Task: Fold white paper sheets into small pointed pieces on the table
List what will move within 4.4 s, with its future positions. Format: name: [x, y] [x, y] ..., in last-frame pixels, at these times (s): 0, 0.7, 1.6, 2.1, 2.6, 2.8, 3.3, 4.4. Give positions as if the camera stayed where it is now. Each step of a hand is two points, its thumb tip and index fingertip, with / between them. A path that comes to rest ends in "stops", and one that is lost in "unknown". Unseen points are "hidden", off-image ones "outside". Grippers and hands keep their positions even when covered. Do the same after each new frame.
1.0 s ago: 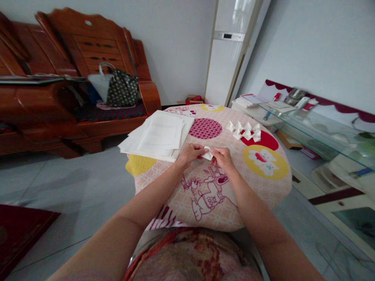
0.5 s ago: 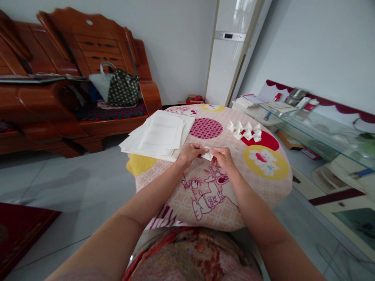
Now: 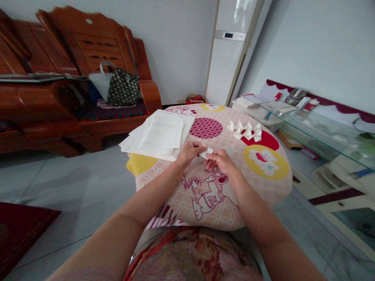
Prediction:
small folded white paper piece: [207, 153] [208, 148] [206, 152] [210, 148] [212, 157] [213, 159] [213, 160] [210, 161]
left hand: [209, 147]/[202, 152] [210, 148]/[203, 154] [209, 144]/[203, 153] [210, 147]/[203, 154] [207, 156]/[211, 155] [208, 159]/[213, 159] [208, 162]/[212, 160] [205, 159]/[202, 162]
right hand: [204, 156]/[207, 160] [206, 153]/[208, 159] [205, 154]/[207, 160] [208, 151]/[211, 157] [207, 159]/[212, 163] [209, 163]/[216, 165] [217, 161]/[215, 164] [214, 158]/[216, 160]

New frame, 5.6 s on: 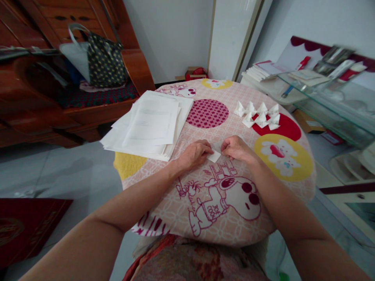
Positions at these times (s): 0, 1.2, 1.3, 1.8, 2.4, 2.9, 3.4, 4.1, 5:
small folded white paper piece: [214, 156] [212, 156] [213, 156] [215, 149] [218, 146] [216, 148] [215, 155] [215, 153] [214, 152]
left hand: [205, 153]/[214, 156] [207, 150]/[214, 149] [208, 150]/[213, 149] [211, 147]/[212, 144] [213, 148]/[214, 143] [211, 149]/[213, 150] [210, 159]/[210, 161] [208, 152]/[207, 157] [206, 153]/[207, 154]
right hand: [223, 154]/[221, 153] [218, 153]/[221, 154] [218, 153]/[221, 153] [216, 149]/[219, 151] [217, 148]/[219, 150] [219, 151]/[218, 154] [219, 159]/[220, 164] [220, 155]/[222, 158] [219, 155]/[223, 156]

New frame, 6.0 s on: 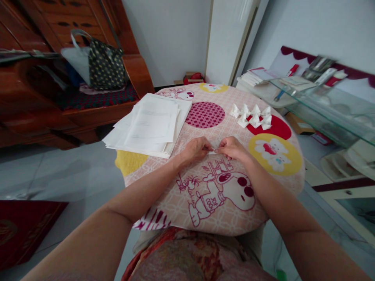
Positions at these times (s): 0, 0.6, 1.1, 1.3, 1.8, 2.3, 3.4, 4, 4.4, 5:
left hand: [206, 151]/[211, 152] [209, 150]/[214, 148] [214, 147]/[213, 147] [213, 149]/[208, 154] [211, 150]/[208, 154] [215, 147]/[212, 154] [218, 151]/[211, 155] [211, 147]/[206, 154] [209, 152]/[212, 148] [212, 154]/[212, 153]

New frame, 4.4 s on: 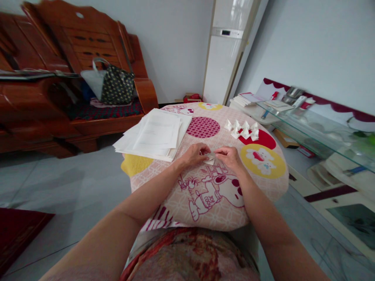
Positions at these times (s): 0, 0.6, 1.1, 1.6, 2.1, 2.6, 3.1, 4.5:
left hand: [207, 158]/[209, 154] [210, 159]/[209, 159] [208, 157]/[207, 159] [205, 157]/[205, 159] [200, 157]/[201, 157] [198, 157]/[203, 155] [204, 158]/[208, 158] [207, 159]/[208, 159]
right hand: [217, 155]/[213, 154] [214, 158]/[210, 159] [213, 156]/[210, 160] [209, 158]/[209, 161] stops

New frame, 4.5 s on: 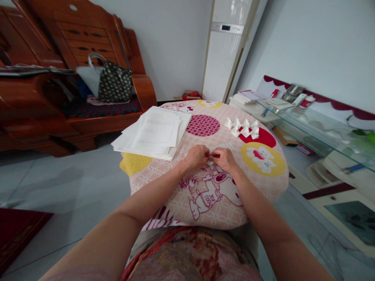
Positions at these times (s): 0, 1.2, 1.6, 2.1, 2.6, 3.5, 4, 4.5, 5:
small folded white paper piece: [210, 161] [213, 160] [212, 159] [209, 158] [215, 148] [263, 136] stops
left hand: [206, 158]/[207, 157] [205, 159]/[207, 159] [205, 158]/[206, 159] [205, 144]/[205, 148] [207, 147]/[206, 147] [203, 152]/[205, 153] [201, 150]/[201, 153] [171, 147]/[174, 137] [171, 147]/[175, 141]
right hand: [210, 158]/[210, 159] [223, 158]/[217, 159] [220, 161]/[216, 165] [220, 158]/[215, 162] [223, 153]/[220, 155] [266, 139]/[263, 138] [221, 152]/[220, 157] [216, 153]/[213, 155] [215, 153]/[213, 155]

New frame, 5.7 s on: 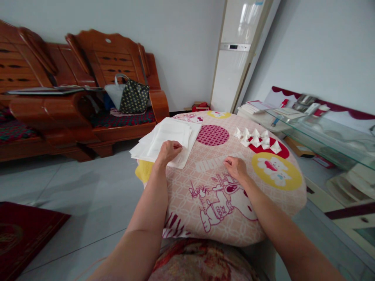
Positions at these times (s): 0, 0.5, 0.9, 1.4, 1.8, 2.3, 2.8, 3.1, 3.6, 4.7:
white paper sheet: [170, 138] [170, 138] [169, 139] [169, 139] [169, 138] [169, 138] [181, 139] stops
left hand: [180, 149]/[182, 150] [181, 154]/[183, 152] [178, 152]/[181, 149] [178, 152]/[181, 150] [185, 153]/[183, 151] [182, 147]/[182, 151] [197, 151]/[197, 151] [188, 145]/[188, 146] [194, 154]/[195, 149] [198, 156]/[197, 150]
right hand: [225, 163]/[224, 166] [189, 155]/[189, 156] [188, 155]/[187, 156] [187, 154]/[185, 154] [187, 154]/[185, 154] [191, 151]/[189, 153] [199, 152]/[198, 156] [202, 153]/[199, 152] [200, 149]/[200, 150] [197, 151]/[196, 150]

